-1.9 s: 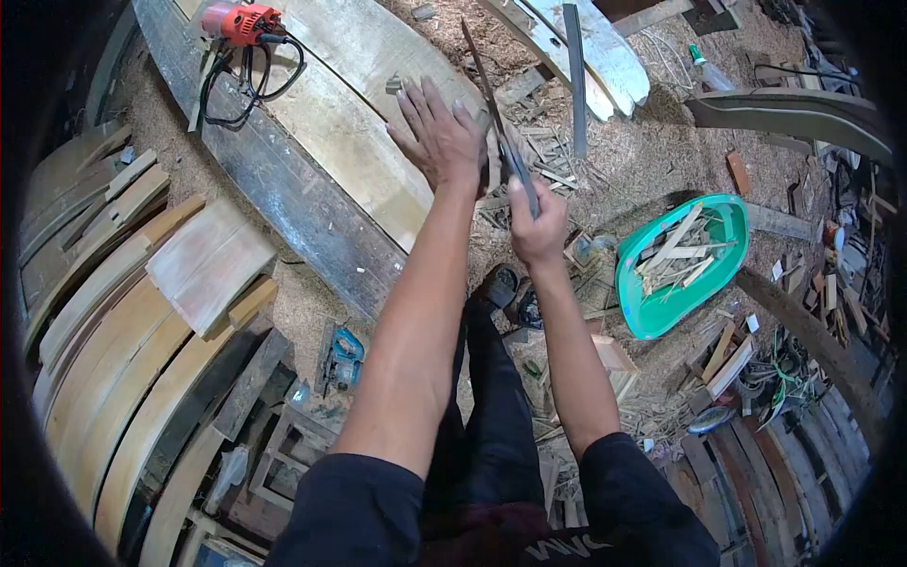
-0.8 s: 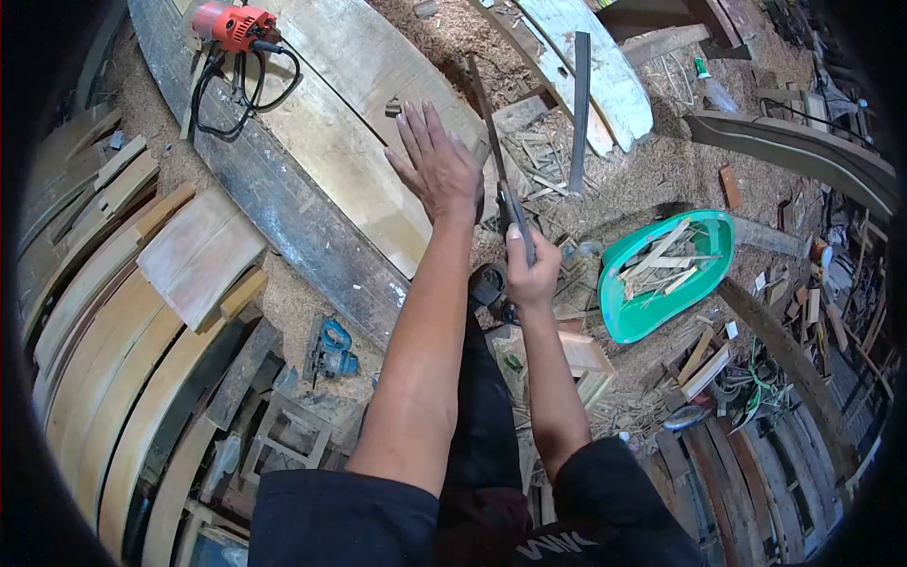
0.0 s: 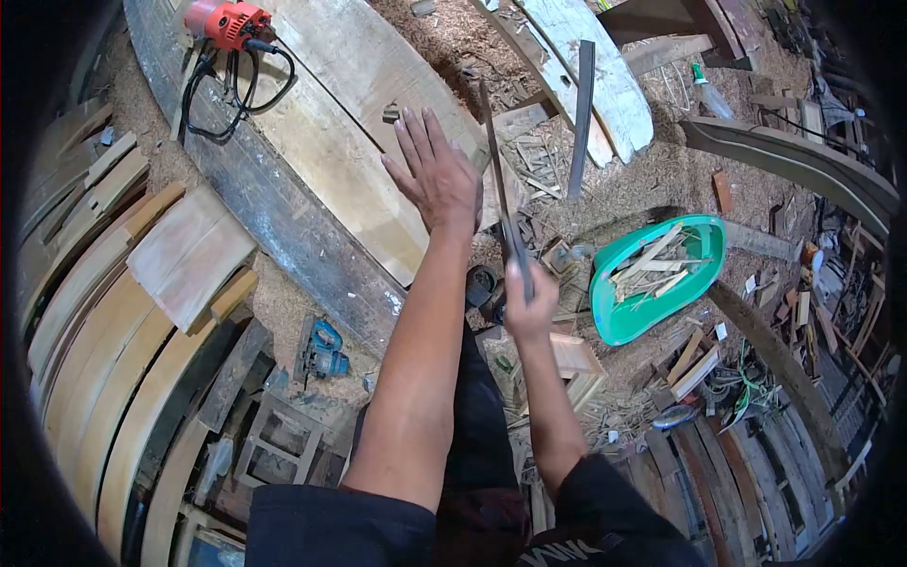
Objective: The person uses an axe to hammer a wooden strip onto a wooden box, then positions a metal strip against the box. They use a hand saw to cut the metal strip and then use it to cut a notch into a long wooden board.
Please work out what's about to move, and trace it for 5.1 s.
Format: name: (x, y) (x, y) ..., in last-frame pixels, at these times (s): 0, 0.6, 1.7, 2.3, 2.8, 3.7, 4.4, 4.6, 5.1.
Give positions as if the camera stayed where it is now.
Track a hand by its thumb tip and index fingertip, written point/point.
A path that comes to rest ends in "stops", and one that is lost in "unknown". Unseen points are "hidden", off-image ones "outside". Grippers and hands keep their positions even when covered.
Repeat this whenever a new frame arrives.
hand saw: (502, 196) (508, 196) (500, 211) (499, 141) (504, 215) (504, 141) (502, 144) (507, 221) (502, 148)
narrow wooden strip: (471, 191) (466, 192) (443, 203) stops
left hand: (453, 146)/(424, 109) (451, 143)/(424, 107) (449, 129)/(420, 94) stops
right hand: (512, 263)/(510, 277) (525, 263)/(523, 276) (503, 270)/(497, 289) (511, 216)/(503, 243) (510, 293)/(499, 317) (512, 205)/(506, 235) (513, 209)/(504, 234) (516, 294)/(505, 320) (510, 206)/(502, 232)

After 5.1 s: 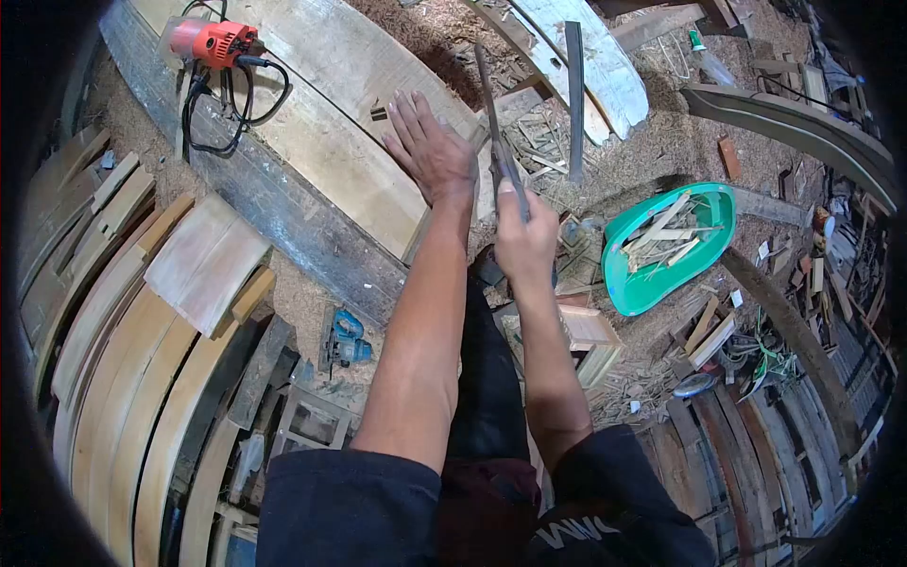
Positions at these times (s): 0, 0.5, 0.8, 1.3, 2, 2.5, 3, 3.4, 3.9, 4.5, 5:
hand saw: (496, 137) (507, 209) (502, 191) (510, 158) (481, 150) (488, 194) (496, 148) (494, 157) (454, 115) (467, 159) (471, 196)
narrow wooden strip: (442, 194) (440, 196) (444, 195) (440, 195) (426, 183) (430, 186) (422, 181) (421, 188) (431, 170) stops
left hand: (442, 120)/(414, 94) (444, 121)/(415, 92) (445, 122)/(414, 93) (456, 126)/(427, 89) (438, 115)/(398, 91) (428, 102)/(386, 84) (442, 106)/(389, 81) (442, 104)/(389, 79) (446, 136)/(432, 97) (444, 147)/(429, 104) (444, 151)/(429, 109)
right hand: (507, 193)/(503, 217) (516, 281)/(503, 288) (514, 257)/(509, 268) (517, 219)/(511, 244) (495, 206)/(496, 228) (497, 255)/(494, 280) (499, 215)/(491, 242) (502, 216)/(495, 241) (467, 170)/(473, 185) (479, 230)/(481, 249) (473, 267)/(474, 288)

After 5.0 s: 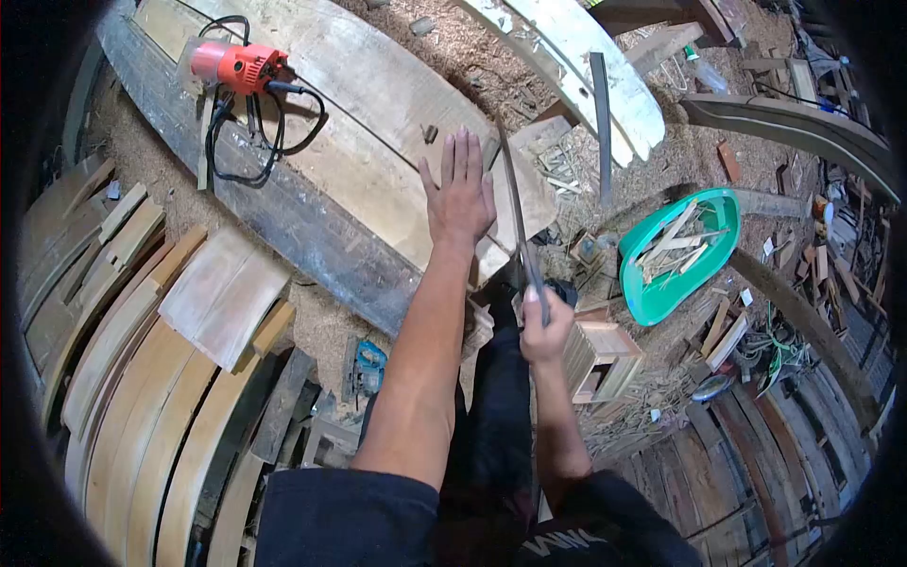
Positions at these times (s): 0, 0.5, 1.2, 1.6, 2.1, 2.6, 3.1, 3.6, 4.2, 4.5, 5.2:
hand saw: (519, 223) (521, 213) (515, 208) (521, 220) (516, 178) (519, 200) (520, 205) (529, 216) (511, 142) (512, 141) (527, 207)
right hand: (527, 290)/(526, 310) (531, 283)/(533, 300) (526, 279)/(520, 291) (532, 287)/(528, 306) (532, 244)/(530, 265) (531, 267)/(529, 281) (531, 270)/(529, 286) (546, 279)/(541, 297) (531, 204)/(529, 221) (536, 203)/(537, 234) (543, 272)/(539, 289)

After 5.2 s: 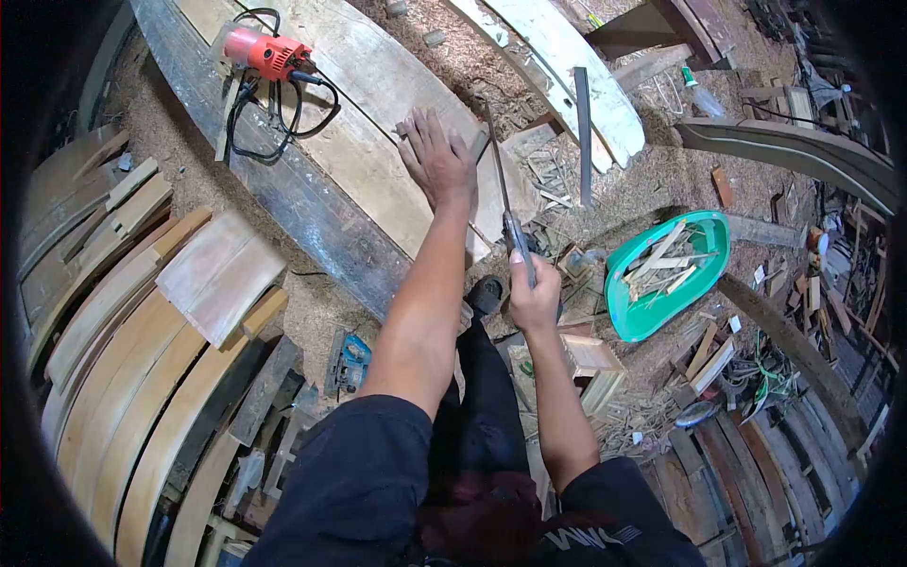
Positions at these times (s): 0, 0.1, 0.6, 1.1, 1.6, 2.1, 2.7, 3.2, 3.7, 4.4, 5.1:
hand saw: (505, 196) (507, 197) (505, 166) (508, 132) (517, 160) (543, 255) (547, 255) (543, 252) (522, 243) stops
narrow wooden strip: (456, 184) (456, 186) (453, 185) (453, 188) (452, 191) (435, 177) (442, 171) (441, 169) (443, 170) (442, 173) (438, 161)
right hand: (515, 254)/(512, 271) (517, 258)/(514, 276) (525, 217)/(527, 247) (508, 170)/(508, 187) (526, 217)/(517, 240) (540, 317)/(531, 324) (567, 305)/(554, 321) (573, 300)/(555, 315) (530, 296)/(528, 302) (535, 295)/(533, 311) (537, 299)/(536, 312)

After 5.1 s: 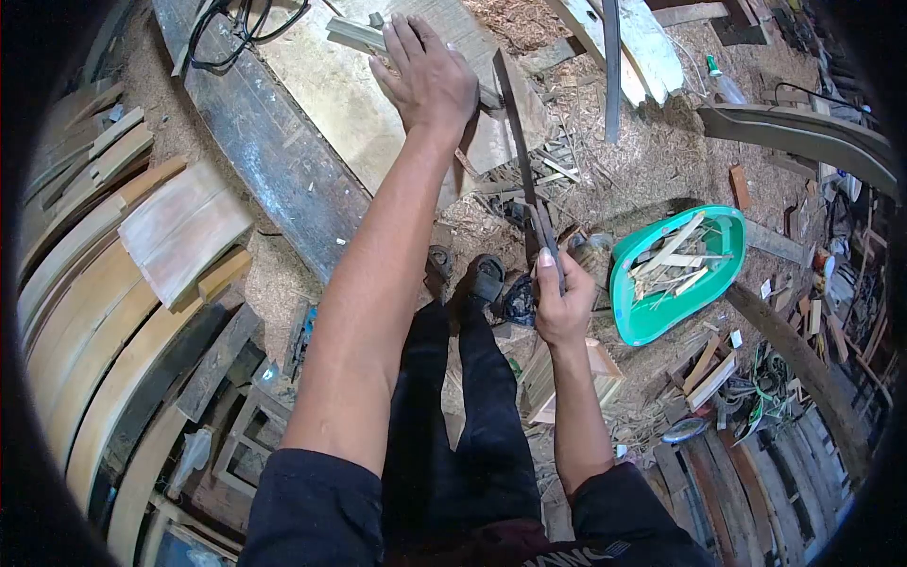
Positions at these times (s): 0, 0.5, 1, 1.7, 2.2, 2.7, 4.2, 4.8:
hand saw: (526, 176) (525, 168) (524, 170) (525, 181) (538, 166) (537, 158) (544, 178) (546, 150)
narrow wooden strip: (417, 60) (415, 58) (414, 57) (418, 58) (456, 41) (453, 37) (460, 39) (461, 40)
right hand: (541, 256)/(538, 278) (535, 248)/(528, 265) (537, 252)/(533, 267) (538, 262)/(532, 281) (541, 247)/(529, 268) (543, 233)/(532, 258) (549, 257)/(536, 280) (559, 228)/(543, 252)

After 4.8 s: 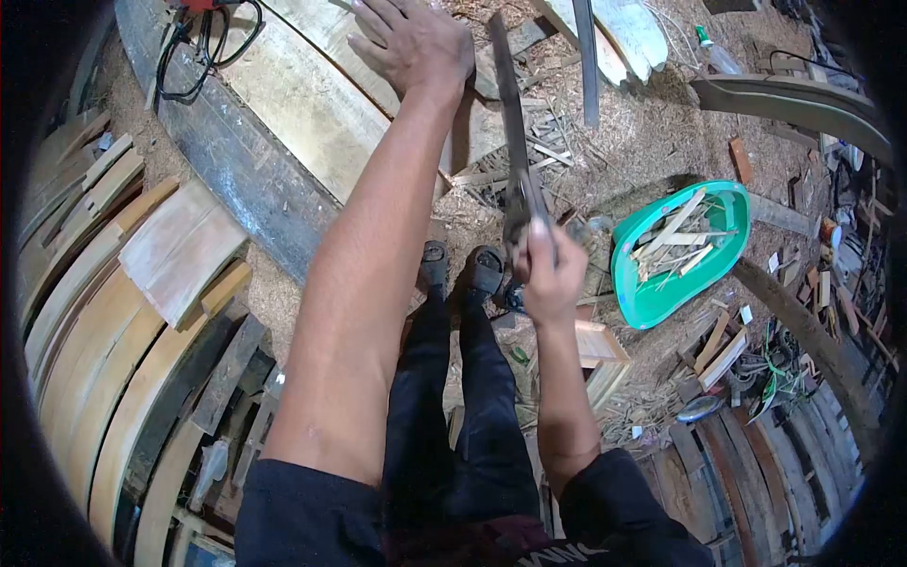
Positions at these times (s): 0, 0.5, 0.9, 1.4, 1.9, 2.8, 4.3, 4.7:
hand saw: (516, 145) (513, 124) (518, 155) (515, 123) (510, 130) (527, 172) (530, 172) (518, 118)
right hand: (536, 228)/(521, 254) (537, 193)/(525, 226) (532, 236)/(521, 257) (541, 193)/(532, 225) (520, 206)/(517, 234) (547, 260)/(537, 282) (558, 252)/(548, 287) (545, 188)/(541, 221)

